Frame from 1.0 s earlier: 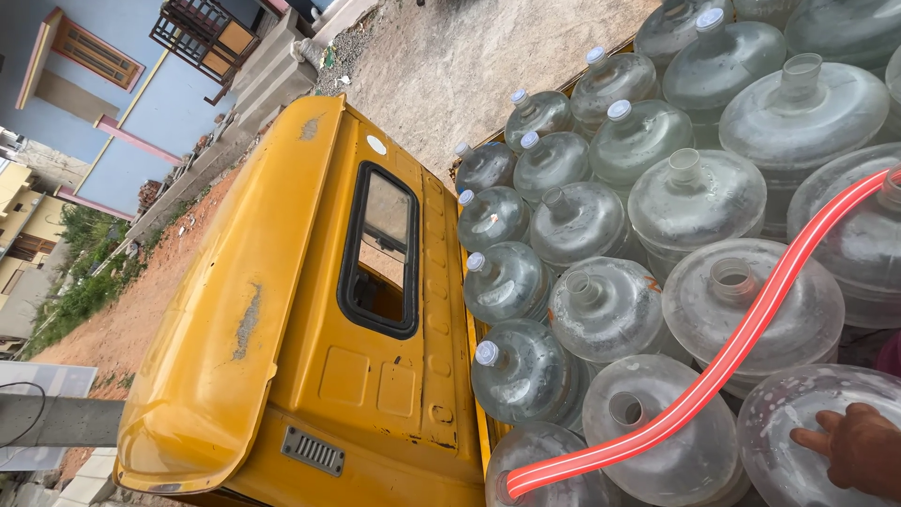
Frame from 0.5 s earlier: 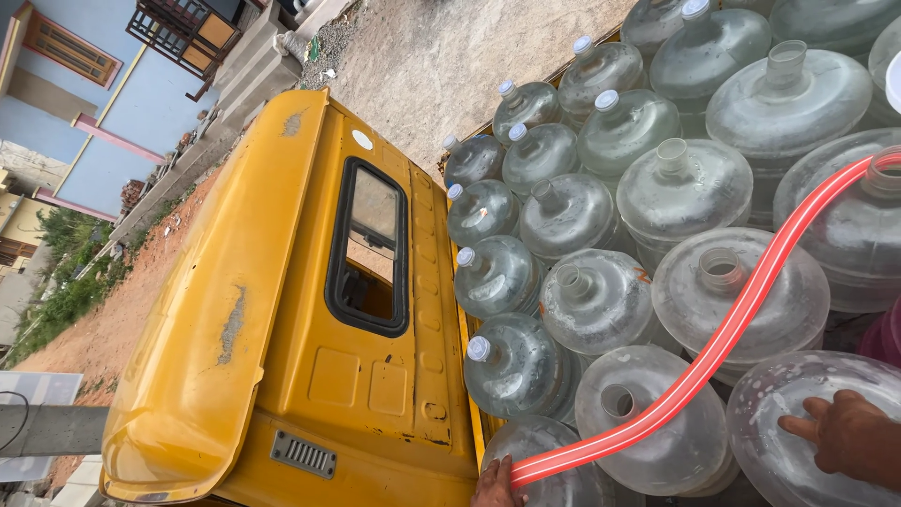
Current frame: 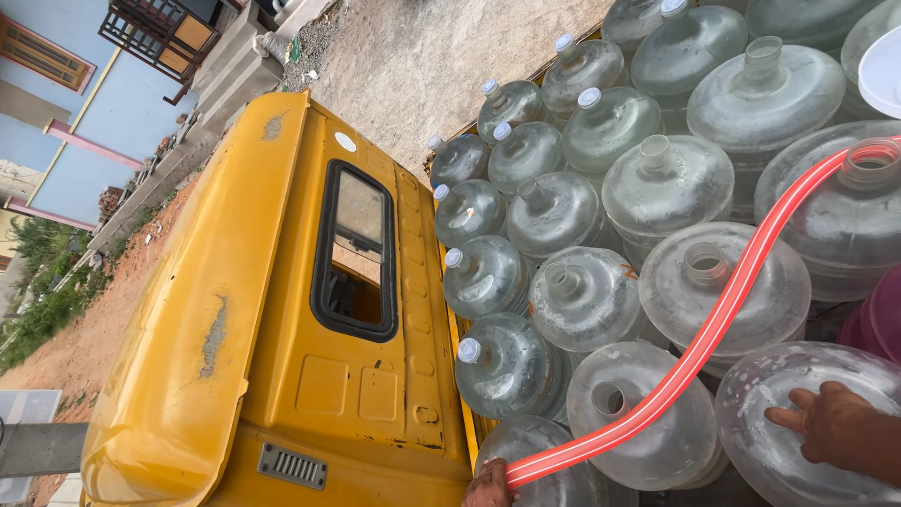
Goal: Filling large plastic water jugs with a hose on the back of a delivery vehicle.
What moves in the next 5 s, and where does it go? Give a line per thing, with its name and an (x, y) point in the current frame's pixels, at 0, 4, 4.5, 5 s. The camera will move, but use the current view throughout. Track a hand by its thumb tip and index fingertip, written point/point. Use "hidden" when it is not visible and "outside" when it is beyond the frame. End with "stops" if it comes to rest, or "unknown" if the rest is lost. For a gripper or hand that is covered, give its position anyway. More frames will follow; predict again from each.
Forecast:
red hose with white stripes: (711, 335) hidden hidden (659, 364)

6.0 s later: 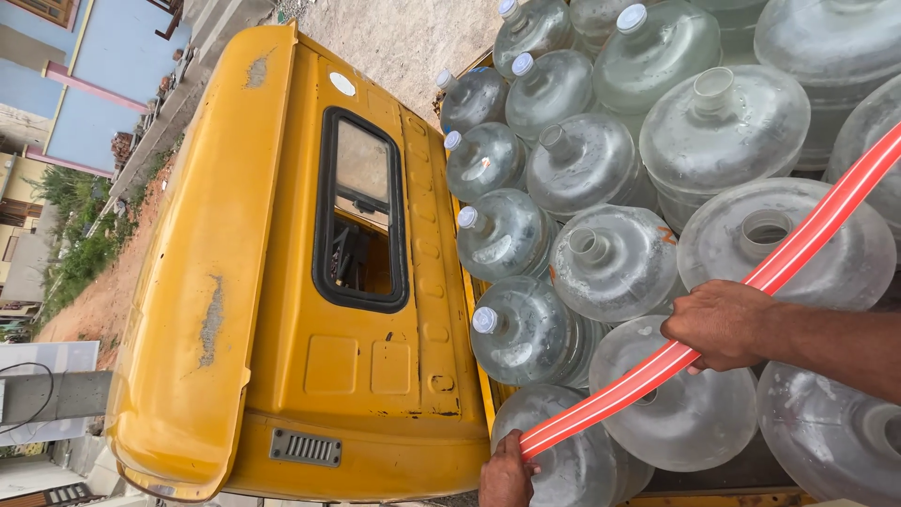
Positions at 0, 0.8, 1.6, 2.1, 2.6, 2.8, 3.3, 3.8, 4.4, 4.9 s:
red hose with white stripes: (690, 345) (694, 335) (716, 311) (725, 311) stops
left hand: (535, 468)/(516, 432) (510, 454)/(490, 426) (519, 463)/(504, 426) (516, 463)/(504, 431) (518, 466)/(507, 434) (517, 463)/(506, 435) (528, 465)/(509, 434) (539, 459)/(513, 426) (523, 462)/(509, 431) (505, 469)/(485, 434)

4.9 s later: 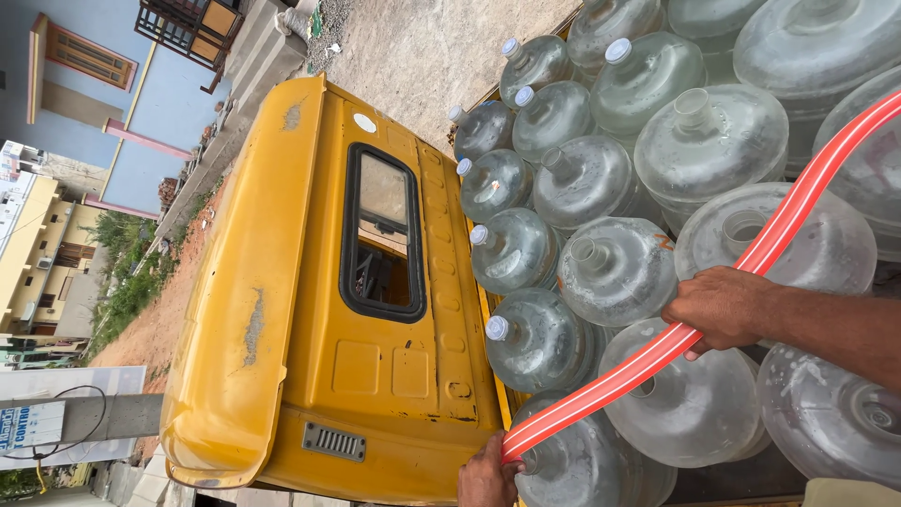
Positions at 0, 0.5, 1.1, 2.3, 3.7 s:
red hose with white stripes: (718, 303) (713, 294) (712, 291) (719, 288) (732, 242)
left hand: (520, 466)/(501, 433) (512, 466)/(489, 431) (512, 472)/(487, 439) (510, 466)/(483, 430) (591, 414)/(564, 386)
right hand: (693, 363)/(693, 331) (685, 355)/(686, 326) (688, 351)/(688, 322) (693, 349)/(695, 320) (749, 227)/(735, 219)

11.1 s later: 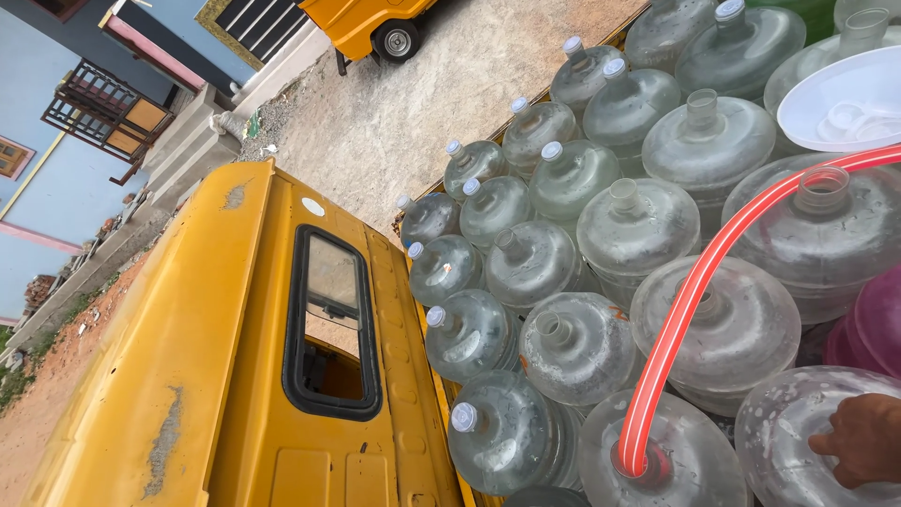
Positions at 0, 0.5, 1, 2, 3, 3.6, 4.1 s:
right hand: (884, 474)/(863, 480) outside/(858, 486) (900, 504)/(837, 500) (845, 442)/(818, 429) (866, 460)/(815, 439) (844, 482)/(861, 453) (864, 486)/(867, 467)

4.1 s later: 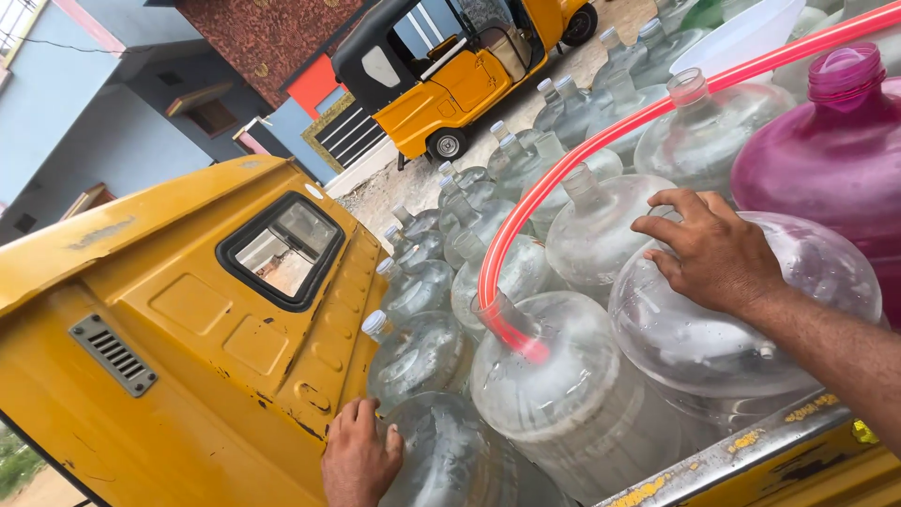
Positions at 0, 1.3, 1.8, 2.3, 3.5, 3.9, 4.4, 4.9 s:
left hand: (387, 419)/(372, 397) (379, 414)/(330, 405) (347, 416)/(340, 404) (370, 413)/(341, 401) (363, 408)/(340, 399) (359, 409)/(336, 398) (365, 406)/(337, 392) (373, 407)/(339, 395)
right hand: (649, 255)/(639, 225) (650, 255)/(678, 189) (649, 251)/(677, 181) (651, 250)/(679, 182) (652, 249)/(680, 183) (649, 246)/(678, 183) (649, 237)/(689, 193) (651, 239)/(691, 197)

